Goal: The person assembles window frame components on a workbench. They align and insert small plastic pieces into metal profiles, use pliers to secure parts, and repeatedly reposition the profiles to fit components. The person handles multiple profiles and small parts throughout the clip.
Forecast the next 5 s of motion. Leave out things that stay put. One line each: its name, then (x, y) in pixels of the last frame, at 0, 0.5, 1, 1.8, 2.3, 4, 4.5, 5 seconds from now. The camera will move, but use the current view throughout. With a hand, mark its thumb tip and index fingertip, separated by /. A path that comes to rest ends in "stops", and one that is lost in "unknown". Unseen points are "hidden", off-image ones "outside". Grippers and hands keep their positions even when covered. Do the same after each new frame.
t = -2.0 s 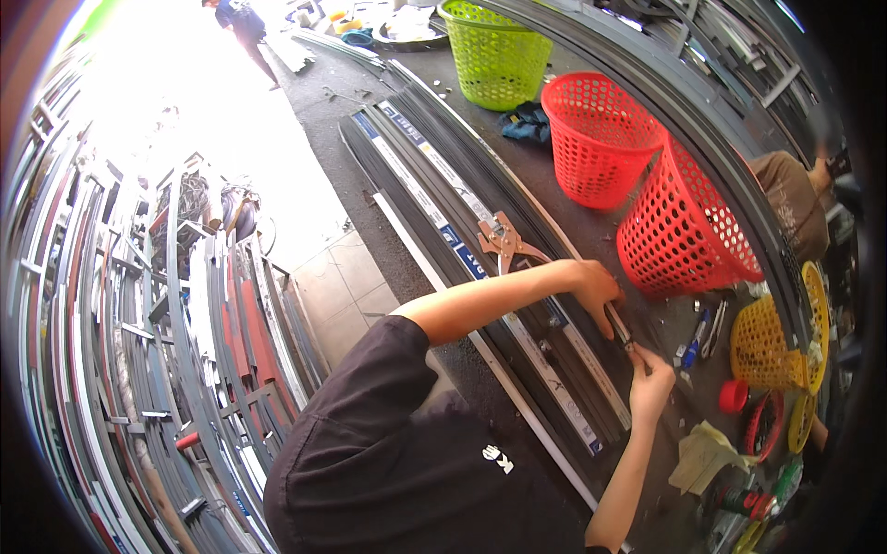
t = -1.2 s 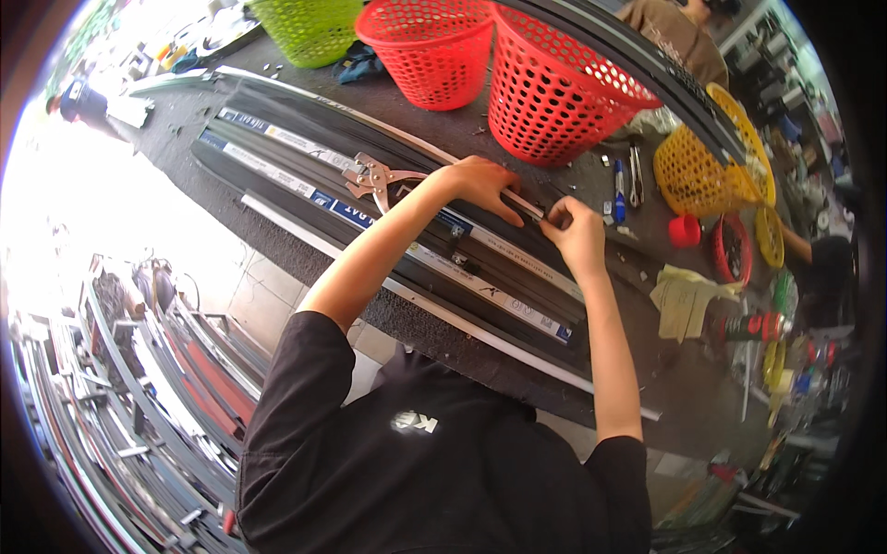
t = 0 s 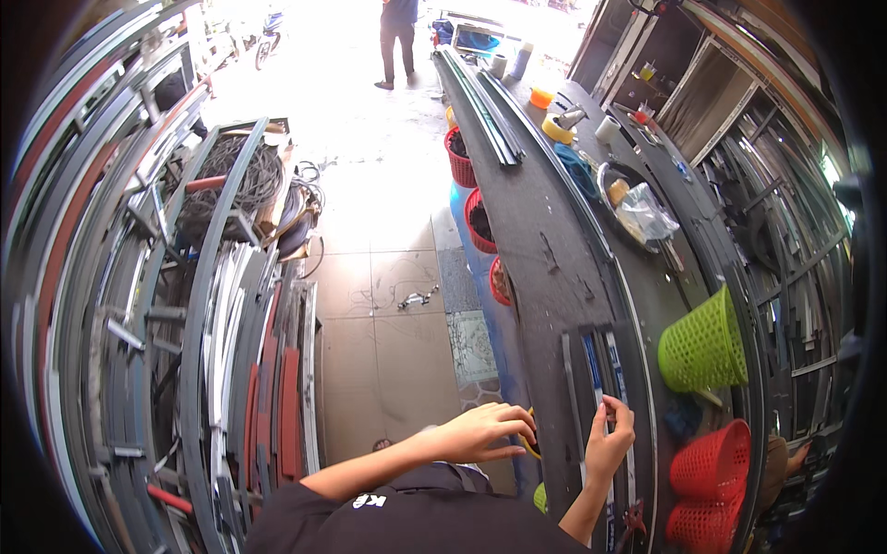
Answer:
black smartphone: (570, 119) (570, 119) (576, 129) (594, 149) (606, 160) (571, 118) stops
left hand: (523, 455)/(530, 442) (461, 228)/(465, 224) (442, 129)/(448, 129) (454, 136)/(459, 128) (461, 146)/(472, 132) (453, 135)/(460, 118) (462, 139)/(458, 118) (454, 149)/(448, 131)
right hand: (605, 408)/(607, 400) (568, 198)/(570, 197) (564, 137)/(591, 153) (588, 152)/(599, 167) (594, 157)/(608, 173) (428, 8)/(418, 16) unknown

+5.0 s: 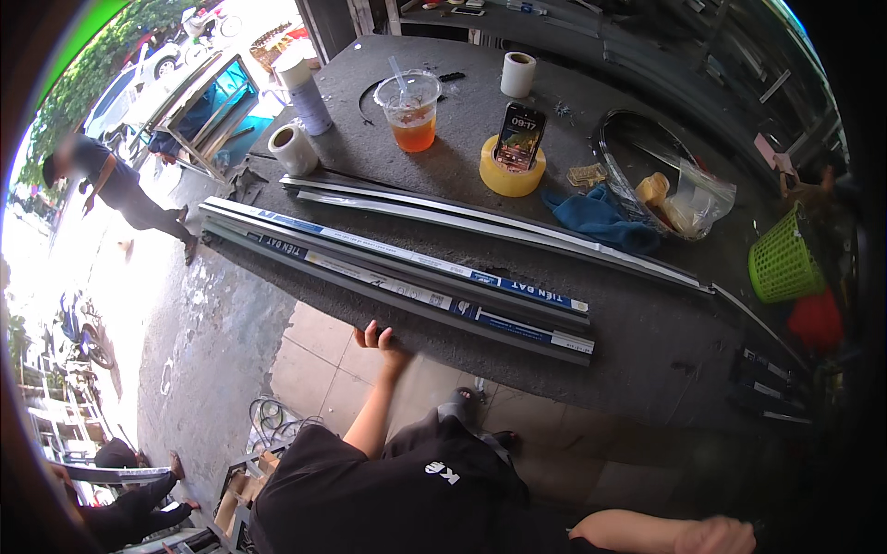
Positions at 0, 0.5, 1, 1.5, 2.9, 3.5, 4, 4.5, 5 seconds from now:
long metal profile with blue handwriting: (762, 325) (762, 325) (762, 325) (762, 325) (762, 325) (738, 354) (789, 363) (798, 361) (805, 363)
left hand: (410, 325)/(386, 328) (399, 321)/(371, 319) (381, 317)/(346, 320) (555, 434)/(547, 425) (751, 368)/(745, 356) (740, 328)/(730, 331) (783, 385)/(784, 373) (794, 373)/(795, 362) (794, 382)/(801, 373)

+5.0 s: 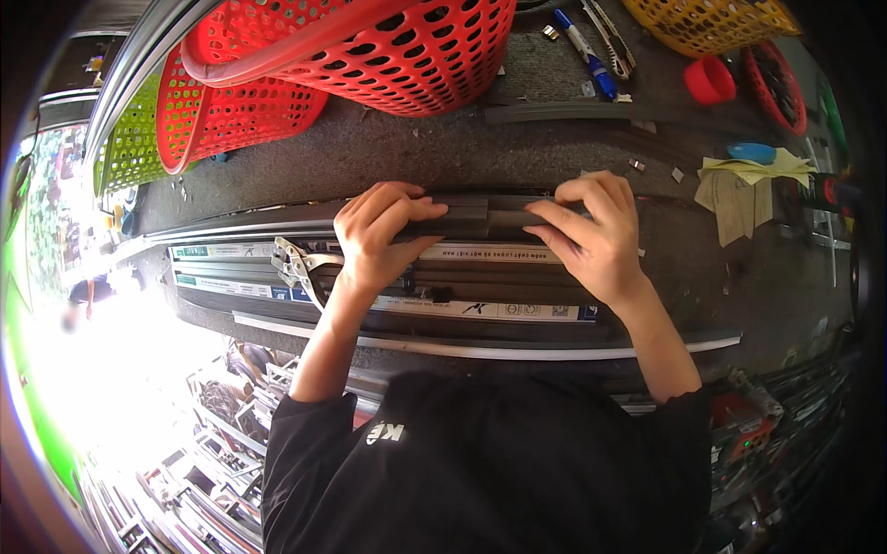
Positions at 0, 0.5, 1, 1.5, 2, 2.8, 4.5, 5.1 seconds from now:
long metal profile with blue handwriting: (277, 217) (271, 225) (285, 218) (300, 219) (309, 221) (320, 201) (459, 179) (477, 203)
left hand: (437, 234)/(435, 209) (431, 234)/(435, 218) (435, 234)/(443, 205) (464, 228)/(470, 210) (497, 220)/(500, 206) (215, 209)/(200, 211) (221, 194)/(208, 178) (220, 191)/(230, 196)
right hand: (534, 231)/(538, 206) (504, 224)/(502, 219) (530, 225)/(536, 216) (533, 218)/(538, 215) (558, 216)/(568, 207) (412, 195)/(453, 186) (694, 236)/(709, 215) (726, 249)/(745, 240)

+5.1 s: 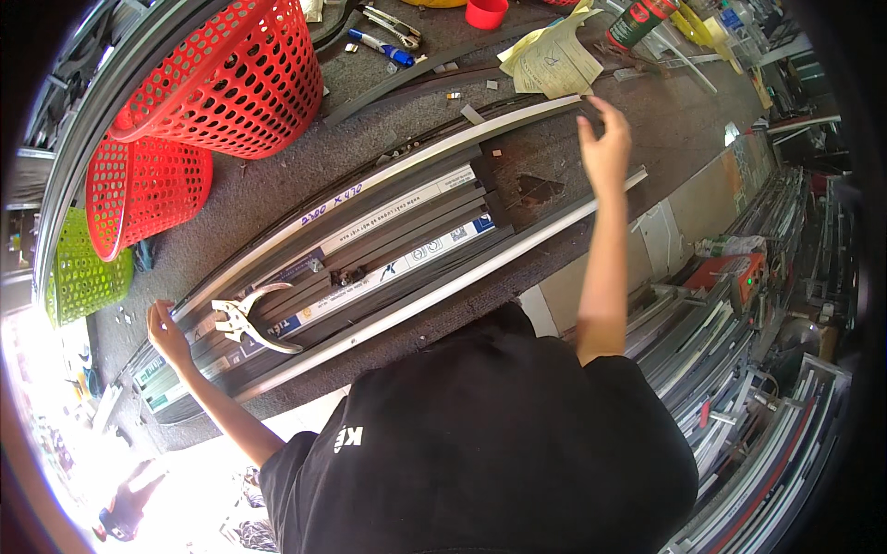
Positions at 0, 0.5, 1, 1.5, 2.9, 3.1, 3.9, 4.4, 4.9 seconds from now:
long metal profile with blue handwriting: (353, 198) (383, 177) (425, 149) (414, 166) (275, 248) (285, 234) (290, 234) (257, 234) (305, 229)
left hand: (157, 301)/(167, 305) (262, 255)/(267, 247) (517, 122)/(509, 105) (508, 115)/(499, 105) (146, 402)/(147, 400) (140, 407)/(141, 405) (147, 396)/(141, 394) (142, 397)/(149, 401) (137, 409)/(142, 414)
right hand: (580, 118)/(591, 100) (643, 113)/(642, 104) (668, 110)/(663, 109) (632, 104)/(626, 97) (357, 189)/(353, 167) (357, 189)/(362, 165) (359, 188)/(368, 168) (386, 169)/(390, 150) (377, 177)/(384, 168)

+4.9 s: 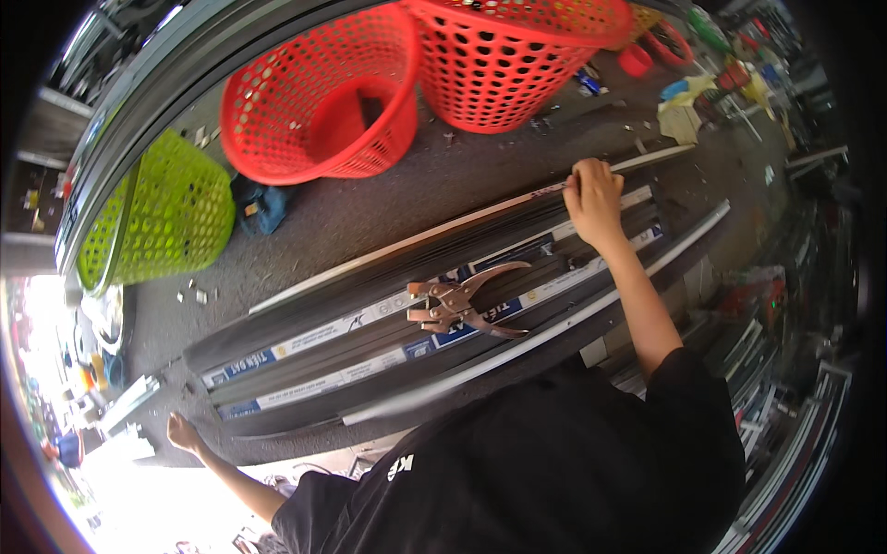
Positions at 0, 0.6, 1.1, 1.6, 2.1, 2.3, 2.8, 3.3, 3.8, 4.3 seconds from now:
long metal profile with blue handwriting: (478, 217) (482, 210) (477, 200) (455, 237) (467, 224) (481, 226) stops
rusty cutters with green handles: (712, 115) (712, 115) (712, 115) (712, 115) (725, 134) (704, 154) (701, 156) (707, 145) (704, 150) (699, 154)
left hand: (171, 410)/(176, 416) (191, 354)/(180, 342) (298, 292)/(275, 278) (658, 169)/(659, 143) (665, 154)/(660, 149) stops
right hand: (567, 180)/(575, 174) (541, 189)/(551, 192) (666, 174)/(664, 159) (719, 134)/(711, 113) (734, 155)/(728, 155) (716, 169)/(708, 154) (711, 167)/(707, 153) (718, 166)/(713, 157) stops

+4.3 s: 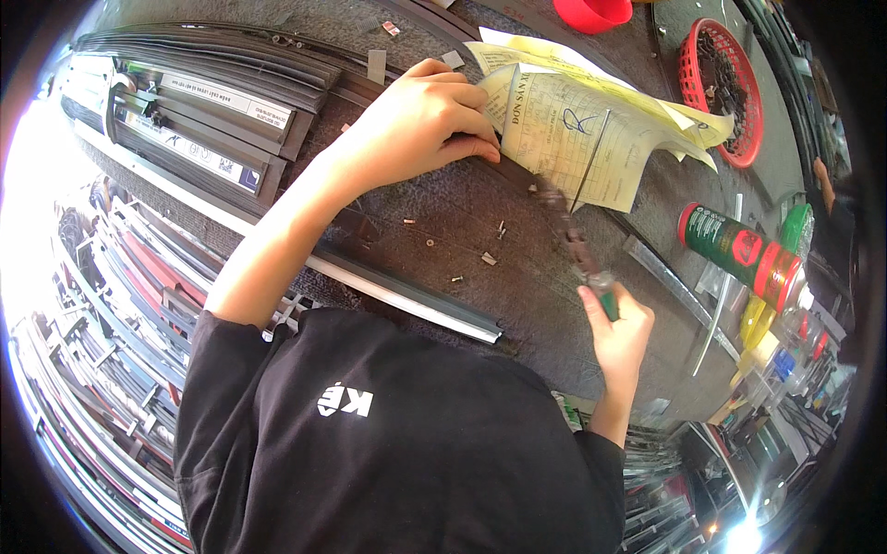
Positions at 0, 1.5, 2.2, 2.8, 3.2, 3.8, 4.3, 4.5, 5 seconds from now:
silver metal pliers: (116, 90) (116, 90) (116, 90) (111, 94) (192, 172) (58, 209) (64, 128) (56, 151) (72, 172)
long metal profile with blue handwriting: (308, 62) (306, 38) (292, 23) (292, 23) (292, 23) (292, 23) (292, 23) (292, 23) hidden
rusty cutters with green handles: (578, 249) (668, 247) (668, 247) (668, 247) hidden hidden hidden hidden hidden
left hand: (485, 157)/(484, 142) (482, 170)/(494, 132) outside (115, 115)/(124, 117) (167, 222)/(186, 206) (72, 225)/(51, 199) (51, 138)/(65, 132) (45, 159)/(54, 144) (64, 128)/(62, 115)
right hand: (584, 286)/(595, 283) (676, 356)/(682, 333) (723, 415)/(740, 392) (684, 327)/(687, 302) (206, 264)/(149, 175) (42, 230)/(53, 174) unknown

